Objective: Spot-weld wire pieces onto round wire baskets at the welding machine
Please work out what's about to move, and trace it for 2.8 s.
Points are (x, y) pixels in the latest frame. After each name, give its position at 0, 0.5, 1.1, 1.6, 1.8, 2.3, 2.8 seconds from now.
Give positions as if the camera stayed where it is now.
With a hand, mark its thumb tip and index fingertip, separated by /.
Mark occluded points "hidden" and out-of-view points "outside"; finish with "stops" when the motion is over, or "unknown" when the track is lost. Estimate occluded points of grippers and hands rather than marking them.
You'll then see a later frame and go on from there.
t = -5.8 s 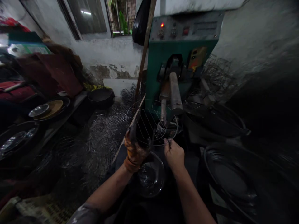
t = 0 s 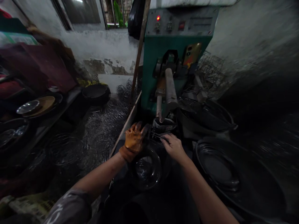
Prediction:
round wire basket: (153, 134) (157, 134) (157, 133) (161, 129) stops
bent wire piece: (160, 137) (163, 135) (162, 132) (164, 127) stops
left hand: (145, 140)/(147, 125) (152, 140)/(155, 130) (151, 138)/(151, 134) unknown
right hand: (161, 138)/(158, 140) (165, 137)/(162, 138) (164, 135)/(162, 136) (167, 129)/(164, 131) stops

